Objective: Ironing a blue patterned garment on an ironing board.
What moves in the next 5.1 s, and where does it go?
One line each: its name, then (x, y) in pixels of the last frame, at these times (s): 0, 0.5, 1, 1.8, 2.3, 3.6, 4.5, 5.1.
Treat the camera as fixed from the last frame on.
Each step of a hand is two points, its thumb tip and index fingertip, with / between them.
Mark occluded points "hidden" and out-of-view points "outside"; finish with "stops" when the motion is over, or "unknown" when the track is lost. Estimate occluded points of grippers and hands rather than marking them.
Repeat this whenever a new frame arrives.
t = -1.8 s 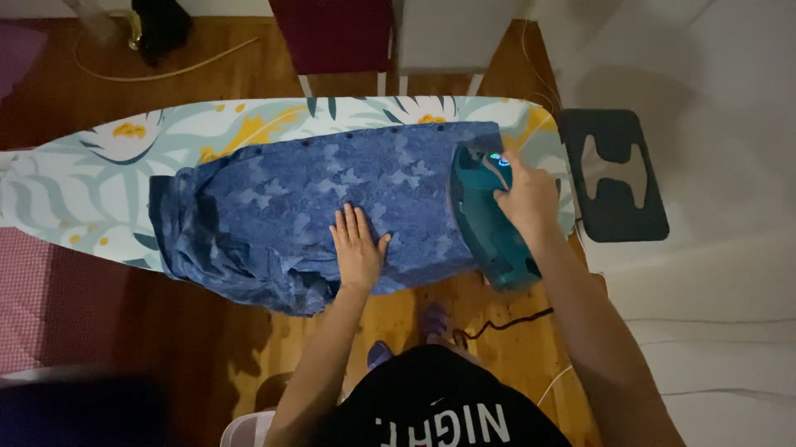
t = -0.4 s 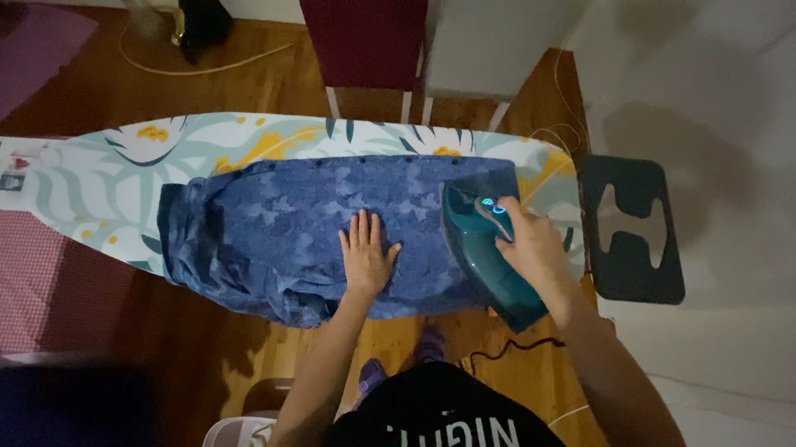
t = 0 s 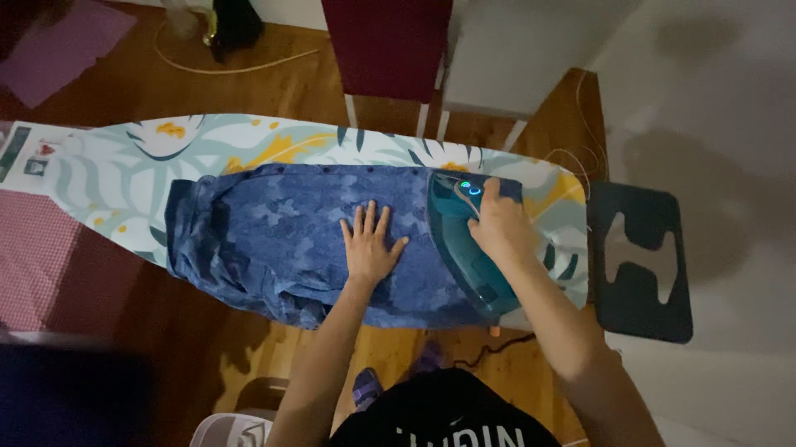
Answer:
teal steam iron: (470, 241) (462, 256) (423, 227) (394, 252) (370, 233) (305, 230) (284, 216) (310, 250)
blue patterned shirt: (338, 245) (338, 245) (338, 245) (338, 245) (338, 245) (342, 251) (363, 251) (353, 238)
left hand: (406, 239)/(385, 205) (390, 199)/(380, 175) (359, 202)/(349, 178) (329, 202)/(324, 182) (299, 207)/(276, 182) (220, 198)/(189, 186) (234, 188)/(223, 167) (218, 198)/(200, 166)
right hand: (472, 221)/(488, 187) (462, 246)/(473, 209) (421, 205)/(439, 179) (391, 237)/(405, 215) (370, 217)/(383, 192) (301, 214)/(307, 187) (272, 195)/(277, 171) (311, 243)/(301, 217)

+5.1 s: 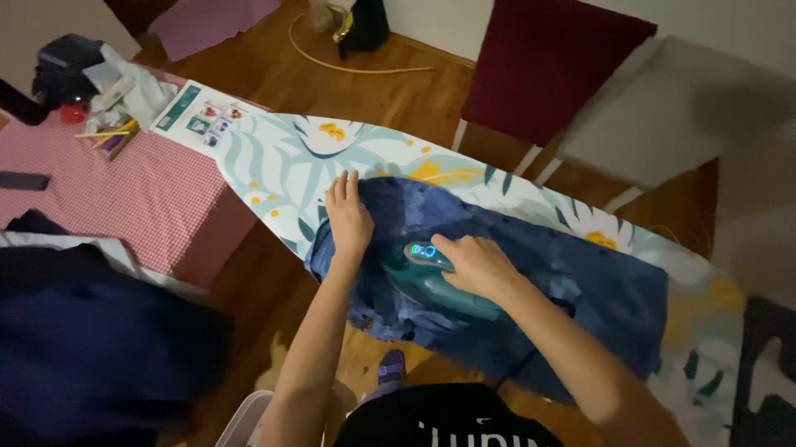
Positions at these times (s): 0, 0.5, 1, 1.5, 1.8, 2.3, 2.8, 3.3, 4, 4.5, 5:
teal steam iron: (442, 281) (512, 306) (599, 346) (649, 378) (705, 397) outside outside outside stops
blue patterned shirt: (479, 292) (479, 292) (479, 292) (479, 292) (479, 292) (479, 292) (479, 292) (479, 292) (502, 283) (484, 286) (488, 282)
left hand: (358, 204)/(353, 171) (436, 245)/(425, 221) (451, 253)/(433, 226) (485, 273)/(477, 245) (569, 317)/(566, 283) (626, 343)/(627, 307) (631, 347)/(628, 310) (553, 316)/(551, 294) (431, 323)/(401, 296) (404, 321)/(389, 300) (332, 292)/(316, 275)
right hand: (447, 275)/(441, 246) (521, 299)/(520, 265) (619, 347)/(624, 309) (673, 377)/(689, 345) (733, 391)/(769, 366) outside outside outside (629, 344)/(662, 343) (634, 351)/(654, 357) (648, 339)/(654, 344)

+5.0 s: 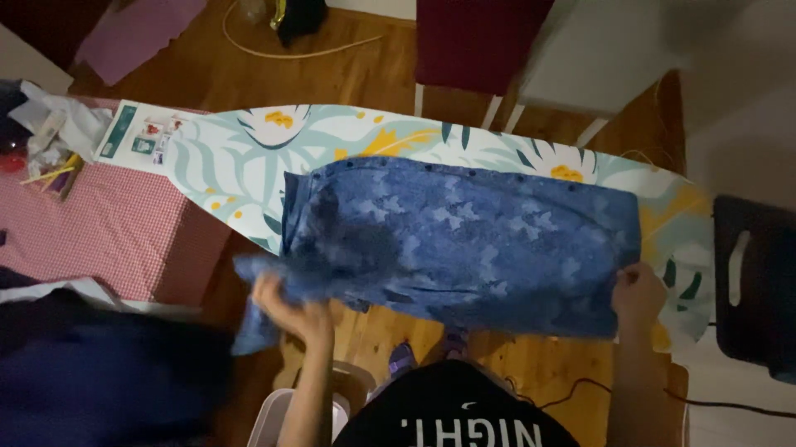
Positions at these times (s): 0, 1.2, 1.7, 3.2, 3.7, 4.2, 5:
blue patterned shirt: (454, 246) (477, 233) (489, 208) (458, 223) (454, 189) (465, 222) (455, 221)
left hand: (304, 285)/(282, 272) (394, 191)/(397, 179) (406, 88)/(405, 76) (377, 130)/(378, 128) (372, 62)/(376, 49) (379, 193)/(347, 157) (311, 188)/(307, 170)
right hand: (622, 269)/(628, 272) (647, 220)/(650, 217) (683, 116)/(689, 110) (532, 170)/(534, 176) (558, 57)/(561, 48) (547, 171)/(561, 156) (631, 240)/(638, 238)

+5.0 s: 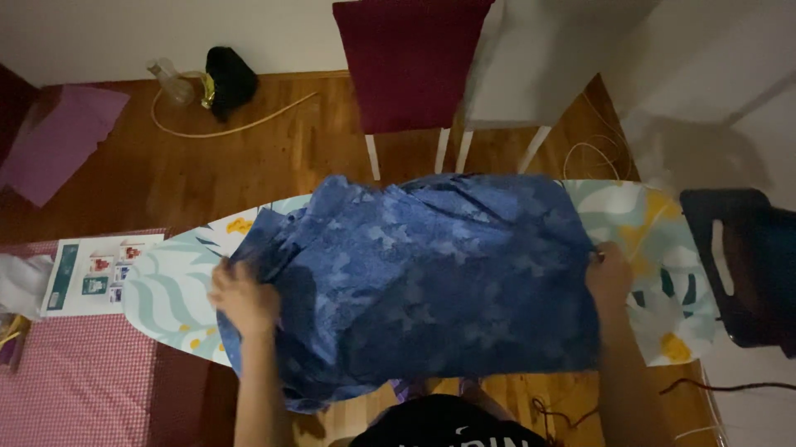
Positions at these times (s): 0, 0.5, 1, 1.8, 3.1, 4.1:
blue patterned shirt: (417, 283) (408, 288) (411, 277) (379, 290) (400, 282) (380, 289)
left hand: (257, 285)/(248, 267) (416, 213)/(426, 195) (410, 175)/(414, 158) (561, 364)/(558, 324) (612, 382)/(596, 358) (495, 267)/(478, 234)
right hand: (592, 252)/(598, 249) (561, 202)/(569, 206) (564, 143)/(572, 139) (556, 269)/(568, 270) (582, 202)/(577, 185) (537, 293)/(541, 265)

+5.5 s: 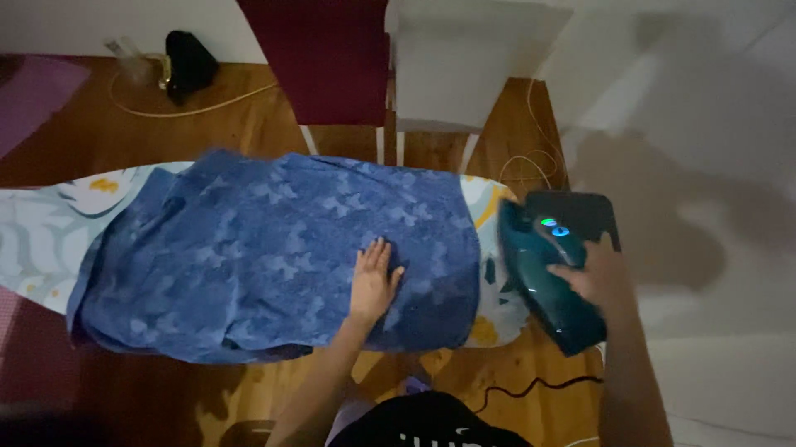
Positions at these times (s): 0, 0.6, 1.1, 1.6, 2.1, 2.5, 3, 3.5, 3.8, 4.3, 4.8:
teal steam iron: (552, 273) (429, 244) (400, 225) (360, 215) (326, 226) (378, 273) (331, 238) (410, 267) (419, 228) (451, 267) (455, 251)
left hand: (401, 268)/(389, 245) (347, 260)/(328, 231) (343, 262)/(324, 233) (322, 264)/(299, 237) (282, 264)/(258, 242) (279, 264)/(258, 241) (284, 261)/(263, 239) (328, 267)/(306, 236) (337, 267)/(316, 236) stops
right hand: (552, 268)/(581, 252) (425, 232)/(451, 225) (396, 216)/(422, 202) (357, 204)/(380, 190) (324, 217)/(345, 202) (377, 268)/(401, 259) (332, 229)/(354, 217) (410, 255)/(437, 251) (422, 214)/(447, 212) (454, 256)/(483, 258) (460, 237)/(485, 237)

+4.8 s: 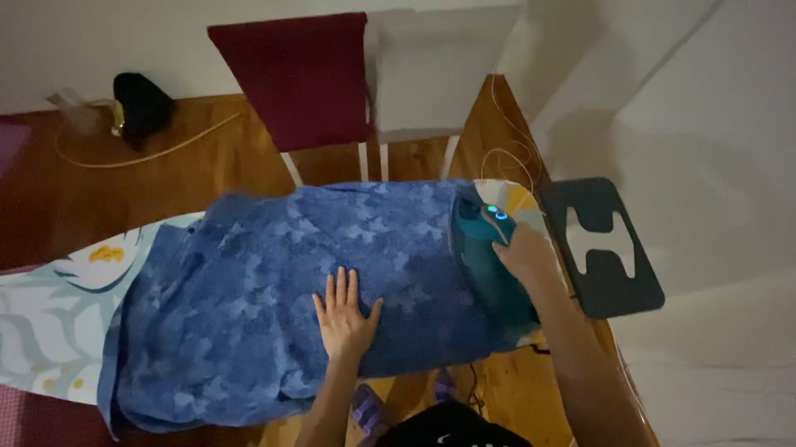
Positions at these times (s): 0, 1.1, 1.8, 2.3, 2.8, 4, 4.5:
teal steam iron: (493, 261) (516, 187) (446, 242) (478, 263) (481, 272) (374, 314) (328, 331)
left hand: (380, 300)/(352, 271) (376, 299)/(345, 270) (375, 301)/(344, 273) (379, 300)/(336, 274) (379, 300)/(335, 275) (276, 335)/(261, 317) (252, 349)/(236, 333)
right hand: (494, 245)/(518, 241) (547, 251)/(570, 238) (465, 238)/(472, 203) (477, 254)/(475, 227) (488, 263)/(480, 232) (382, 306)/(381, 282) (339, 321)/(339, 296)

